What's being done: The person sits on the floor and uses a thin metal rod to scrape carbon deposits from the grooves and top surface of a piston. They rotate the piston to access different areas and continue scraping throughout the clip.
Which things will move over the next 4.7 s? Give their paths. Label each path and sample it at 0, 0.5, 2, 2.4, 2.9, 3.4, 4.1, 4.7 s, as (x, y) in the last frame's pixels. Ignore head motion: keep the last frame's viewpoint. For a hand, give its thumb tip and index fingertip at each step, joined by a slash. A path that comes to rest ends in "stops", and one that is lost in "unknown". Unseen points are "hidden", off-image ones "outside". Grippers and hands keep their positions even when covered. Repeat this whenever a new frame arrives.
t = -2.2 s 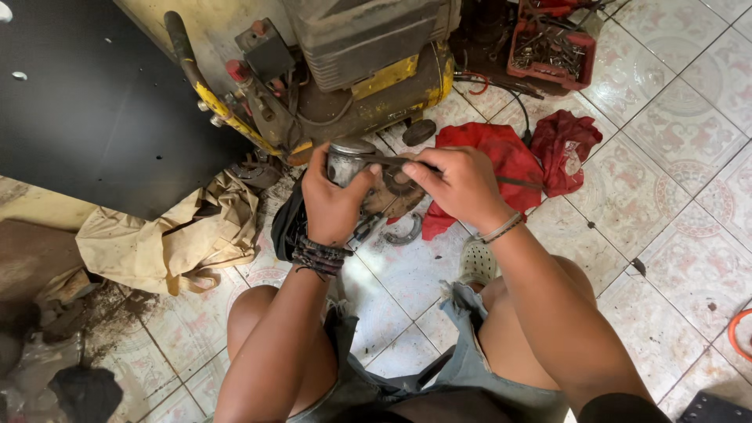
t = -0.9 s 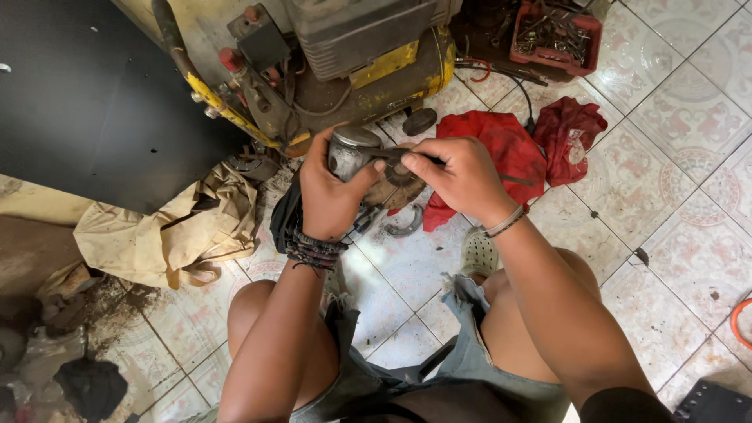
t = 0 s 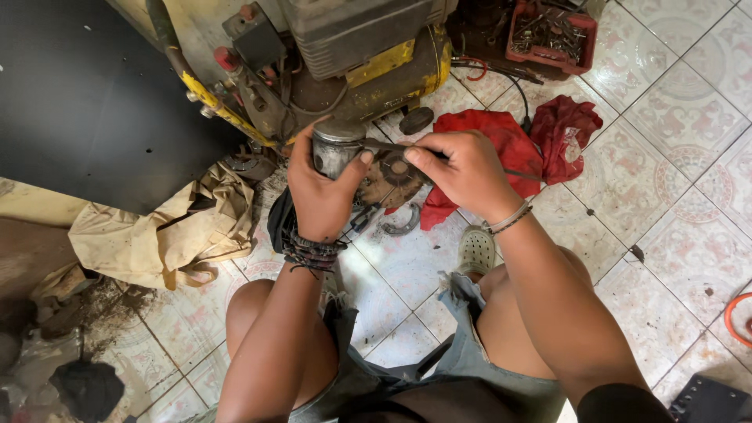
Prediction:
silver metal piston: (336, 148) (348, 150) (341, 151) (356, 155) (331, 149) (339, 148) (341, 152) (345, 154)
thin flat metal scraping rod: (397, 148) (388, 149) (395, 148) (392, 152) (420, 145) (392, 148) (389, 148) (396, 151)
left hand: (364, 149)/(330, 115) (378, 155)/(339, 122) (368, 151)/(334, 124) (383, 158)/(346, 123) (355, 148)/(317, 118) (367, 147)/(317, 123) (374, 150)/(325, 126) (360, 154)/(332, 129)
right hand: (408, 147)/(408, 159) (400, 148)/(399, 162) (408, 151)/(422, 176) (402, 153)/(424, 182) (431, 145)/(452, 173) (405, 147)/(407, 161) (400, 152)/(398, 154) (410, 156)/(410, 159)

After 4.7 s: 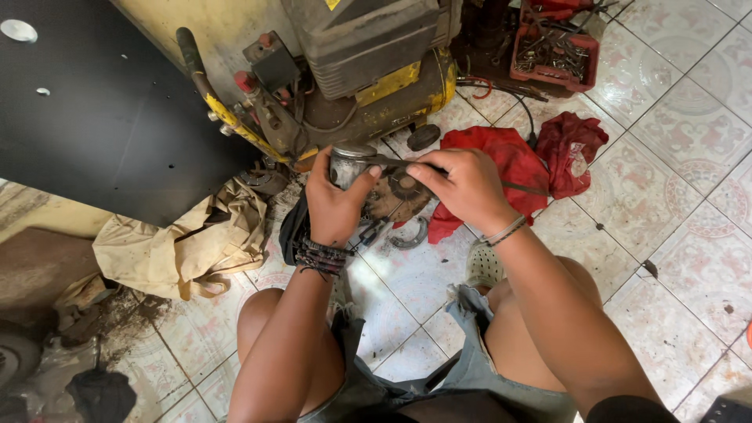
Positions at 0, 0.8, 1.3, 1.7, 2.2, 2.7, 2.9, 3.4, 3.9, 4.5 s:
left hand: (366, 167)/(339, 144) (373, 166)/(341, 141) (374, 166)/(345, 141) (381, 170)/(346, 140) (380, 171)/(345, 138) (370, 161)/(329, 132) (380, 169)/(339, 134) (371, 164)/(344, 138) (380, 168)/(362, 146) (375, 167)/(349, 143)
right hand: (413, 168)/(413, 171) (412, 172)/(413, 177) (415, 170)/(416, 179) (404, 172)/(406, 185) (410, 171)/(427, 197) (412, 172)/(432, 202) (407, 173)/(411, 192) (417, 159)/(417, 177) (409, 162)/(411, 181) (396, 166)/(396, 166)

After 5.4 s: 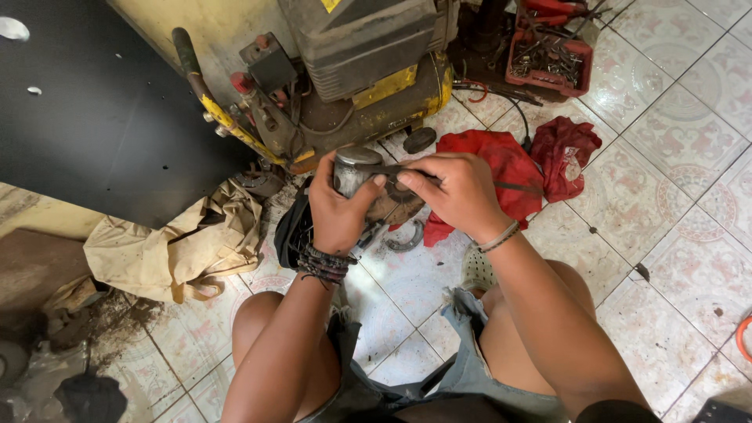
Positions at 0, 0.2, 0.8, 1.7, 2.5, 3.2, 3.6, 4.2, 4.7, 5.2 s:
silver metal piston: (356, 170) (358, 171) (347, 170) (359, 171) (354, 169) (337, 163) (339, 163) (356, 167) (349, 157) (368, 167)
thin flat metal scraping rod: (394, 170) (394, 170) (393, 169) (398, 172) (397, 169) (394, 163) (390, 163) (389, 166) (419, 145) (413, 159)
left hand: (380, 173)/(356, 149) (380, 175)/(358, 150) (372, 171)/(345, 145) (389, 179)/(355, 149) (382, 173)/(345, 142) (361, 162)/(322, 135) (362, 164)/(329, 140) (380, 168)/(346, 144) (356, 164)/(335, 145) (373, 172)/(366, 156)
right hand: (401, 172)/(404, 176) (403, 172)/(404, 177) (403, 173)/(404, 180) (412, 176)/(424, 198) (408, 172)/(420, 194) (407, 167)/(412, 185) (402, 164)/(402, 173) (397, 168)/(395, 175) (427, 149)/(423, 160) (424, 161)/(420, 152)

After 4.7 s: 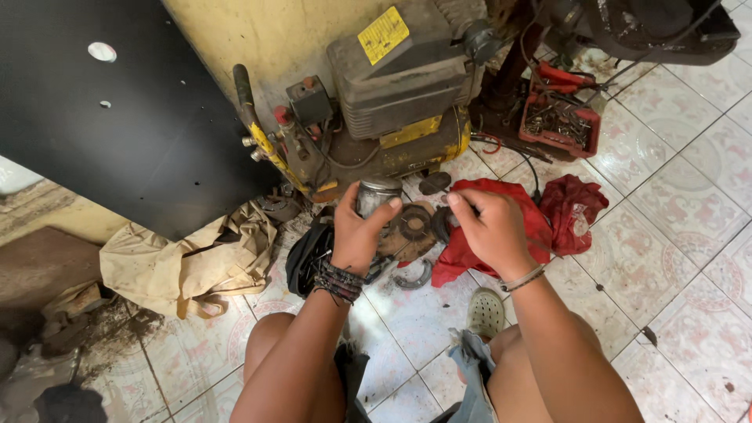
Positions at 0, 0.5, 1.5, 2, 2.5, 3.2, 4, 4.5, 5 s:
silver metal piston: (378, 197) (394, 209) (398, 223) (399, 227) (397, 226) (398, 222) (388, 215) (385, 211) (397, 217)
thin flat metal scraping rod: (445, 194) (440, 206) (433, 213) (433, 217) (435, 216) (434, 217) (434, 220) (431, 216) (424, 217)
left hand: (385, 204)/(365, 185) (399, 213)/(392, 198) (391, 221)/(410, 204) (386, 224)/(406, 211) (390, 223)/(403, 203) (401, 223)/(403, 198) (397, 222)/(391, 188) (392, 218)/(382, 181) (407, 229)/(393, 189)
right hand: (453, 198)/(447, 207) (450, 209)/(446, 200) (445, 217)/(436, 232) (442, 218)/(447, 244) (445, 219)/(452, 241) (444, 222)/(458, 244) (447, 223)/(459, 244) (442, 219)/(459, 242) (427, 217)/(441, 241)

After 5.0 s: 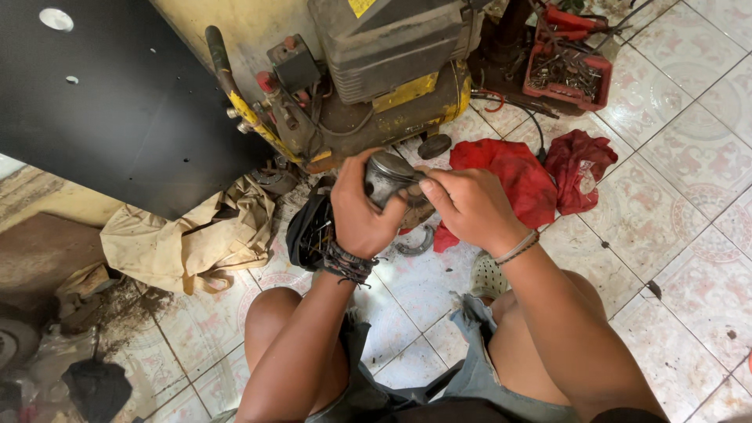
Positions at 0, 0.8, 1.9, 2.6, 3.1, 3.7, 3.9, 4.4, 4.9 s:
silver metal piston: (389, 179) (379, 173) (383, 176) (378, 175) (385, 178) (378, 177) (383, 178) (393, 185) (361, 176)
thin flat metal scraping rod: (417, 177) (417, 175) (426, 179) (437, 173) (431, 176) (425, 173) (418, 173) (414, 178) (435, 172)
left hand: (400, 191)/(383, 148) (394, 186)/(369, 140) (396, 188)/(378, 145) (378, 177)/(366, 145) (388, 180)/(387, 149) (380, 177)/(379, 149) (391, 186)/(386, 154) (397, 188)/(395, 159) (363, 172)/(357, 142)
right hand: (420, 177)/(437, 201) (422, 176)/(436, 199) (436, 176)/(457, 199) (449, 173)/(468, 197) (444, 177)/(463, 199) (437, 174)/(455, 196) (428, 168)/(446, 196) (417, 180)/(429, 196) (448, 171)/(468, 194)

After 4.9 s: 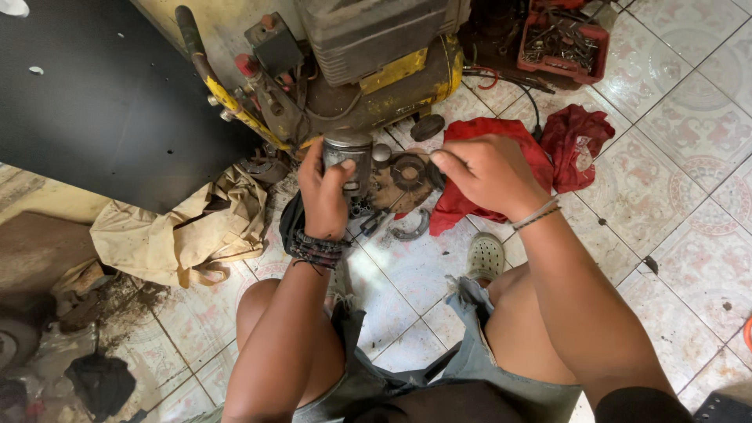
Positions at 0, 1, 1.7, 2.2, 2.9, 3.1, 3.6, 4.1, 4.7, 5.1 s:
silver metal piston: (348, 161) (370, 160) (359, 159) (359, 158) (349, 153) (339, 152) (357, 162) (369, 162) (368, 163) (360, 159)
thin flat metal scraping rod: (423, 154) (405, 159) (414, 157) (415, 158) (407, 156) (429, 149) (404, 154) (395, 155) (398, 155) (406, 153)
left hand: (349, 157)/(342, 126) (379, 168)/(366, 127) (370, 168)/(359, 132) (368, 161)/(357, 124) (363, 155)/(337, 116) (350, 154)/(328, 116) (358, 150)/(332, 131) (376, 160)/(359, 132) (372, 158)/(359, 133) (364, 155)/(358, 130)
right hand: (437, 153)/(459, 176) (411, 157)/(428, 179) (425, 156)/(447, 179) (426, 157)/(449, 180) (414, 157)/(425, 177) (442, 153)/(454, 176) (417, 154)/(432, 175) (407, 155)/(412, 163) (412, 154)/(415, 162) (422, 151)/(422, 165)

